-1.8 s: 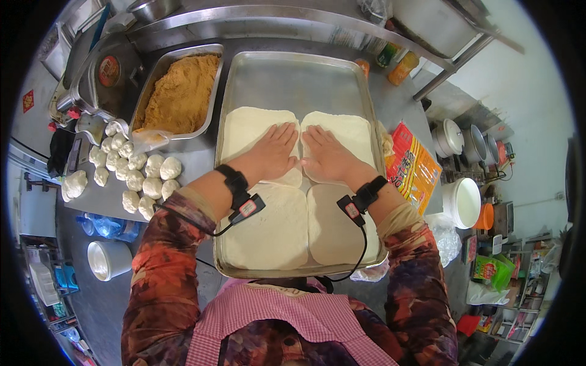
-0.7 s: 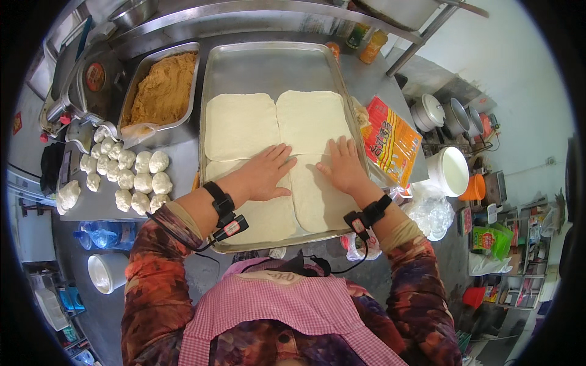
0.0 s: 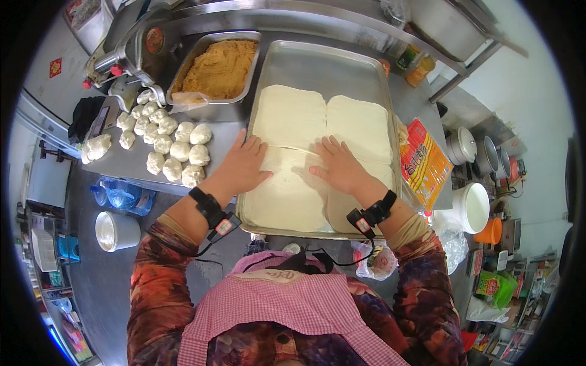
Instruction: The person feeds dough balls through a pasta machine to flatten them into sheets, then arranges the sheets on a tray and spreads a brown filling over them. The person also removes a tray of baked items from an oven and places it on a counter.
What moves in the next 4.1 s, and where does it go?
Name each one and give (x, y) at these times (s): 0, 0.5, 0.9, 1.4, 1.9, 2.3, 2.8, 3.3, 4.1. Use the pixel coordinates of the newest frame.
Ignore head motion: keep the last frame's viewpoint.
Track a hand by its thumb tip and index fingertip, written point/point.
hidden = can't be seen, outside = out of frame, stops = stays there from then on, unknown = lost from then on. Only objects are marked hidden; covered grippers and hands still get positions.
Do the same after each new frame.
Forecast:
dough ball, rolled into a sheet: (127, 139) (127, 139) (130, 137) (134, 144) (128, 149) (118, 139) (91, 128) (88, 97) (117, 47)
left hand: (268, 173)/(265, 143) (234, 152)/(237, 133) (135, 144)/(130, 131) (133, 149)/(138, 141) (135, 155)/(134, 147) (117, 134)/(126, 130) (99, 129)/(103, 118) (94, 100)/(98, 90) (111, 55)/(119, 50)
right hand: (312, 172)/(320, 150) (329, 160)/(331, 144) (343, 149)/(350, 133) (286, 167)/(293, 146) (220, 217)/(222, 195) (147, 196)/(149, 173) (99, 129)/(105, 116) (96, 98)/(103, 90) (135, 46)/(136, 42)

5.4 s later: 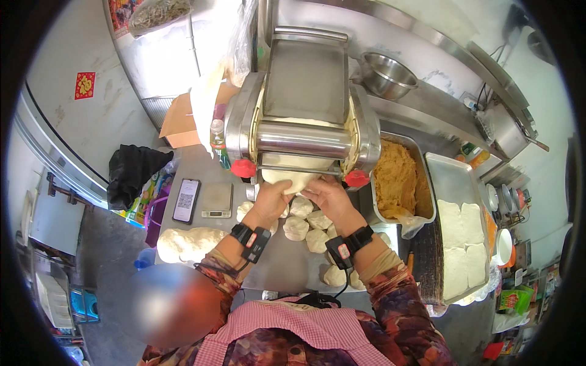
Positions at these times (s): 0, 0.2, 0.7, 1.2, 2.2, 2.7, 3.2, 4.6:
dough ball, rolled into a sheet: (291, 174) (293, 186) (299, 204) (335, 253) (452, 164) (442, 179) (432, 180) (429, 178)
left hand: (288, 182)/(292, 170) (286, 200)/(291, 187) (287, 232)/(296, 222) (303, 278)/(316, 267) (435, 172)/(433, 169) (428, 198)/(434, 191) (388, 194)/(393, 188) (313, 239)/(317, 237)
right hand: (313, 182)/(310, 174) (314, 189)/(311, 179) (325, 225)/(322, 203) (357, 247)/(349, 226) (458, 180)/(455, 175) (451, 199)/(446, 193) (425, 166)/(418, 159) (426, 172)/(425, 163)

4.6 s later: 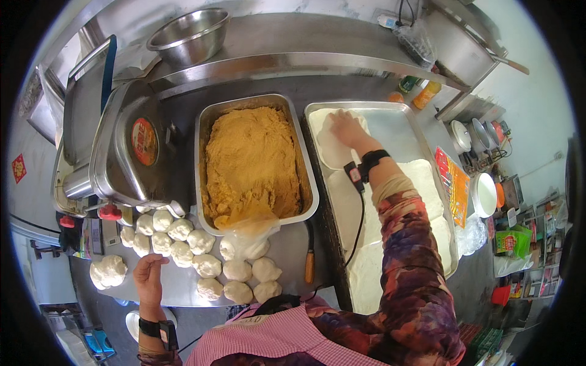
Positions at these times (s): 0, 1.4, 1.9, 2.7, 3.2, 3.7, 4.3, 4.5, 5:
dough ball, rolled into a sheet: (141, 243) (148, 237) (156, 269) (119, 282) (124, 271) (107, 248) (90, 137) (112, 140) (112, 142)
left hand: (156, 261)/(160, 258) (152, 245)/(148, 230) (156, 269)/(158, 258) (114, 287)/(116, 270) (110, 276)/(121, 253) (92, 251)/(100, 239) (69, 156)/(69, 142) (85, 156)/(88, 139) (89, 178)/(93, 157)
right hand: (331, 130)/(329, 117) (321, 187)/(325, 163) (220, 285)/(209, 264) (127, 291)/(119, 268) (127, 275)/(121, 256) (99, 246)/(100, 230) (82, 149)/(88, 136) (114, 139)/(117, 131) (97, 200)/(80, 182)

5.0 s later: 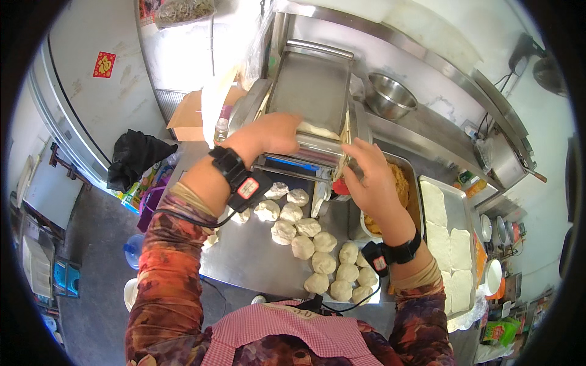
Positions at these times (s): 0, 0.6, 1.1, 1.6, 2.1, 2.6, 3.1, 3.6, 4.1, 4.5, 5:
dough ball, rolled into a sheet: (314, 130) (300, 128) (283, 184) (284, 207) (298, 231) (462, 308) (490, 222) (490, 228) stops
large metal baking tray: (450, 248) (450, 248) (450, 248) (450, 248) (450, 248) (450, 248) (450, 248) (445, 252) (435, 248) (443, 259) (449, 275)
left hand: (287, 142)/(293, 129) (288, 177)/(294, 176) (277, 191)/(284, 177) (267, 229)/(277, 216) (278, 262)/(292, 253) (393, 295)/(401, 278) (462, 220)/(459, 212) (410, 290)/(401, 293) (384, 206)/(381, 206) (337, 162)/(334, 159) (321, 160)/(321, 151)
right hand: (348, 170)/(346, 148) (328, 226)/(325, 214) (307, 187)/(308, 179) (309, 222)/(307, 205) (331, 250)/(328, 228) (464, 311)/(443, 289) (487, 231)/(489, 220) (469, 285)/(472, 281) (474, 287)/(473, 286) (470, 309)/(470, 309) (461, 333)/(459, 332)

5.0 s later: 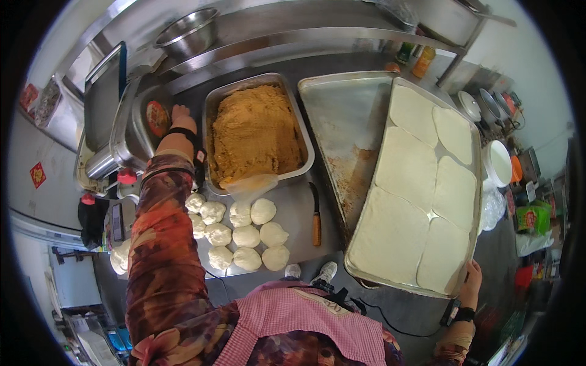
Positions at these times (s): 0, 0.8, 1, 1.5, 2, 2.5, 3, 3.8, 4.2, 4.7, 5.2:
dough ball, rolled into a sheet: (453, 135) (453, 135) (453, 135) (453, 135) (452, 190) (450, 195) (473, 162) (447, 196) (442, 197) (446, 199) (439, 201)
large metal baking tray: (426, 185) (405, 187) (402, 191) (403, 184) (400, 179) stops
left hand: (186, 132)/(186, 123) (265, 151)/(271, 133) (278, 189)/(286, 174) (393, 225)/(394, 213) (448, 183)/(441, 182) (451, 181)/(447, 178) (479, 174)/(479, 166) (452, 196)/(448, 190) (443, 178)/(441, 175) (443, 172)/(439, 163) (455, 178)/(454, 155)
right hand: (470, 261)/(468, 259) (417, 273)/(409, 271) (397, 278)/(387, 280) (465, 236)/(457, 233) (475, 173)/(473, 165) (471, 175)/(469, 172) (514, 176)/(510, 168) (480, 184)/(476, 176) (466, 170)/(465, 166) (476, 177)/(477, 163) (475, 181)/(475, 164)

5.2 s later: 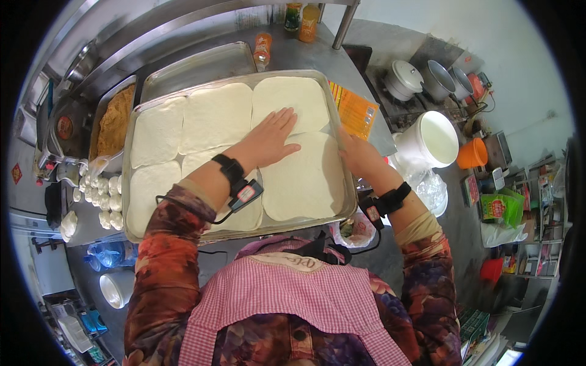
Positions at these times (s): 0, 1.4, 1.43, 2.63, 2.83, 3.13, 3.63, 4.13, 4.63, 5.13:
left hand: (294, 147)/(294, 118) (306, 214)/(305, 209) (306, 212)/(304, 207) (262, 197)/(256, 166) (248, 177)/(243, 150) (250, 161)/(240, 135) (254, 167)/(255, 140) (256, 184)/(253, 152) (262, 236)/(265, 224) (264, 236)/(273, 225)
right hand: (343, 152)/(344, 129) (342, 207)/(340, 202) (340, 208)/(339, 203) (269, 195)/(265, 170) (279, 173)/(278, 149) (291, 156)/(295, 130) (269, 177)/(265, 153) (268, 171)/(263, 146) (291, 220)/(290, 212) (291, 224)/(280, 212)

